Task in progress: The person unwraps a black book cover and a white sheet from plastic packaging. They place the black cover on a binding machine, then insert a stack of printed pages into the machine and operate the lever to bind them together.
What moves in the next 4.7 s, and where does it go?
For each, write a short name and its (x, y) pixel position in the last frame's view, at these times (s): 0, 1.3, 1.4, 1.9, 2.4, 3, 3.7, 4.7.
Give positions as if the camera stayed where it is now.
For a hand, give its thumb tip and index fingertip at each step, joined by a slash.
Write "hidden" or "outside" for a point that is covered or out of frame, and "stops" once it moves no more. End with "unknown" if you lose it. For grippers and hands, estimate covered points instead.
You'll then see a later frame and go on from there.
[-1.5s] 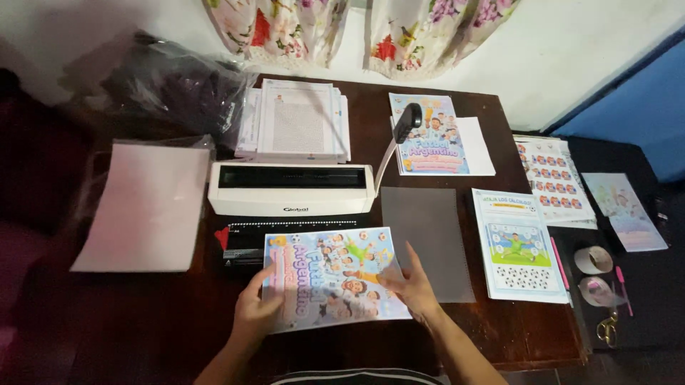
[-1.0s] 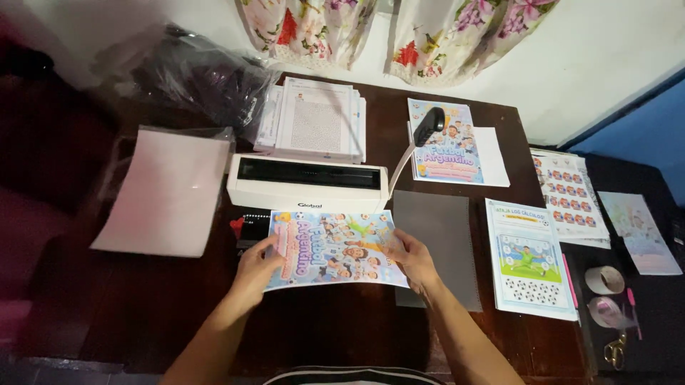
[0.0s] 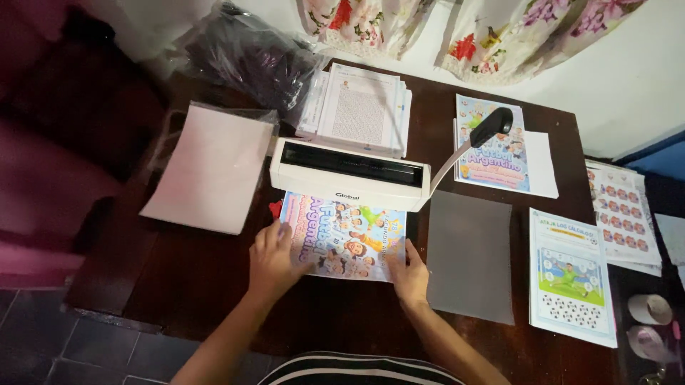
page stack with Futbol Argentino cover: (342, 238) (339, 241) (336, 241) (340, 241) (340, 239) (337, 240) (336, 241) (457, 253)
binding machine lever with black grip: (471, 142) (466, 145) (465, 161) (466, 247) (438, 273) (462, 227) (473, 147) (473, 147)
left hand: (311, 264)/(288, 224) (332, 264)/(339, 238) (332, 265)/(338, 238) (337, 268)/(342, 238) (335, 264)/(341, 236) (333, 265)/(340, 237) (330, 266)/(337, 242) (430, 254)/(415, 237)
right hand: (389, 255)/(409, 242) (470, 125)/(479, 126) (470, 152)/(479, 162) (457, 262)/(457, 231) (433, 298)/(450, 256) (452, 247)/(478, 222) (504, 198)/(537, 172) (490, 286)/(495, 279)

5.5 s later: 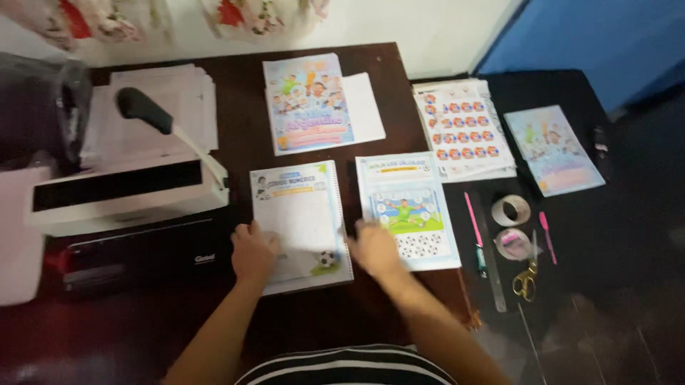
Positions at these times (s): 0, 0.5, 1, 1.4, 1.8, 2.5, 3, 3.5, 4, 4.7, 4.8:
page stack with goalkeeper worksheet: (407, 212) (407, 212) (407, 208) (408, 208) (433, 165) (159, 236) (171, 239) (176, 283) (161, 255) (145, 259) (136, 263)
left hand: (277, 238)/(256, 222) (379, 270)/(376, 246) (372, 266)/(376, 246) (371, 264)/(376, 243) (359, 258)/(355, 255) (109, 249)/(105, 234) (122, 256)/(118, 244) (136, 311)/(123, 281) (120, 281)/(108, 263) (145, 282)/(140, 257) (152, 283)/(147, 256)
right hand: (349, 240)/(363, 224) (432, 227)/(452, 223) (436, 226)/(450, 226) (441, 220)/(450, 216) (444, 222)/(448, 214) (240, 226)/(236, 215) (239, 241)/(241, 237) (248, 276)/(274, 246) (229, 248)/(250, 223) (218, 248)/(239, 231) (222, 225)/(249, 212)

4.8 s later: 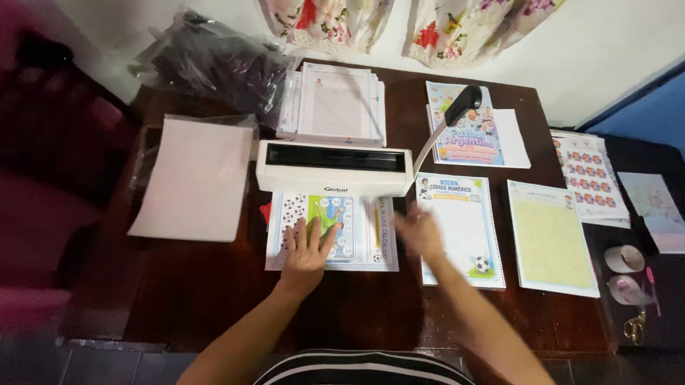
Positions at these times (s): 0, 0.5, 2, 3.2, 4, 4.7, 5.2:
page stack with goalkeeper worksheet: (332, 229) (328, 231) (420, 235) (464, 235) stops
page stack with yellow maze worksheet: (550, 237) (550, 237) (550, 237) (551, 243) (557, 241) (631, 235) (447, 209)
binding machine lever with black grip: (447, 121) (443, 167) (454, 125) stops
left hand: (323, 251)/(332, 225) (317, 254)/(327, 226) (387, 260)/(381, 249) (508, 278)/(506, 260) (510, 288)/(514, 269) (519, 249)/(510, 236) (365, 209)/(361, 200)
right hand: (397, 214)/(416, 208) (446, 167)/(426, 165) (554, 307)/(559, 282) (559, 269)/(582, 265) (569, 267)/(572, 265) (553, 268)/(555, 255) (496, 232)/(504, 222)

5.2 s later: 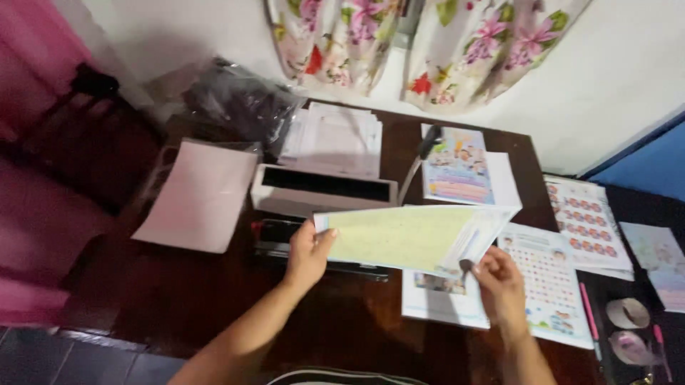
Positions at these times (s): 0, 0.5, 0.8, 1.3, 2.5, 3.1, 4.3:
page stack with yellow maze worksheet: (412, 237) (333, 235) (341, 250) (326, 262) (312, 256) (311, 260) (321, 277)
binding machine lever with black grip: (422, 156) (422, 156) (422, 156) (422, 156) (422, 156) (411, 279) (418, 163)
left hand: (335, 232)/(332, 223) (290, 238)/(283, 225) (291, 250)/(285, 240) (282, 254)/(268, 237) (316, 285)/(318, 254) (319, 307)/(318, 258) (304, 304)/(310, 290)
right hand: (467, 267)/(476, 258) (395, 254)/(396, 247) (397, 281)/(408, 268) (378, 285)/(394, 265) (404, 242)/(418, 234) (421, 300)/(416, 272) (487, 321)/(500, 296)

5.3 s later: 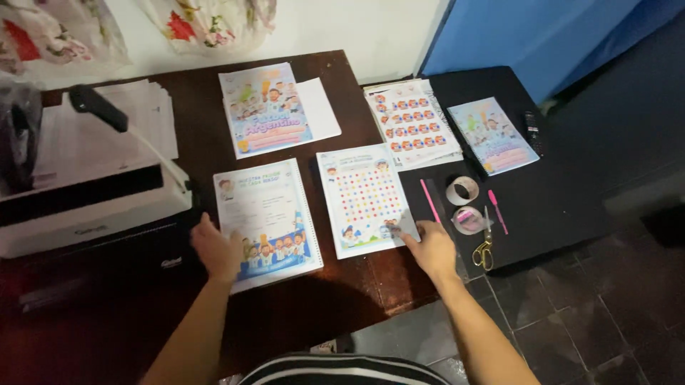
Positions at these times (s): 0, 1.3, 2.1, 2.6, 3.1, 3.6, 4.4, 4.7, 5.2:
page stack with colored dots worksheet: (366, 199) (368, 197) (372, 135) (194, 218) (140, 245) (157, 241) (145, 270) (125, 268) (114, 273)
left hand: (235, 230)/(209, 214) (351, 243)/(337, 226) (331, 221)/(322, 202) (101, 247)/(94, 231) (82, 261)/(77, 252) (93, 270)/(83, 256) (95, 301)/(75, 281) (72, 311)/(33, 294) (113, 294)/(112, 270)
right hand: (402, 235)/(419, 226) (406, 217)/(417, 210) (366, 211)/(372, 197) (280, 214)/(276, 200) (201, 242)/(200, 232) (217, 253)/(218, 247) (211, 259)/(231, 232) (201, 259)/(222, 232) (193, 263)/(212, 235)

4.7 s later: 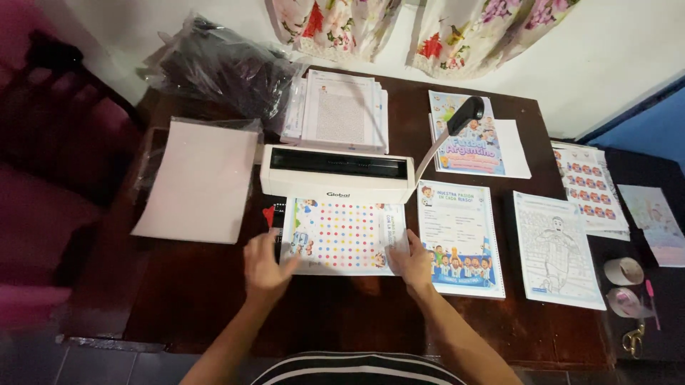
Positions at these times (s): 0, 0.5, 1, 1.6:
binding machine lever with black grip: (451, 129) (451, 129) (451, 136) (440, 260)
left hand: (295, 255)/(273, 230) (334, 254)/(343, 234) (325, 265)/(340, 237) (330, 264)/(343, 240)
right hand: (392, 250)/(407, 232) (382, 250)/(398, 231) (461, 94)/(471, 86) (432, 274)/(445, 247)

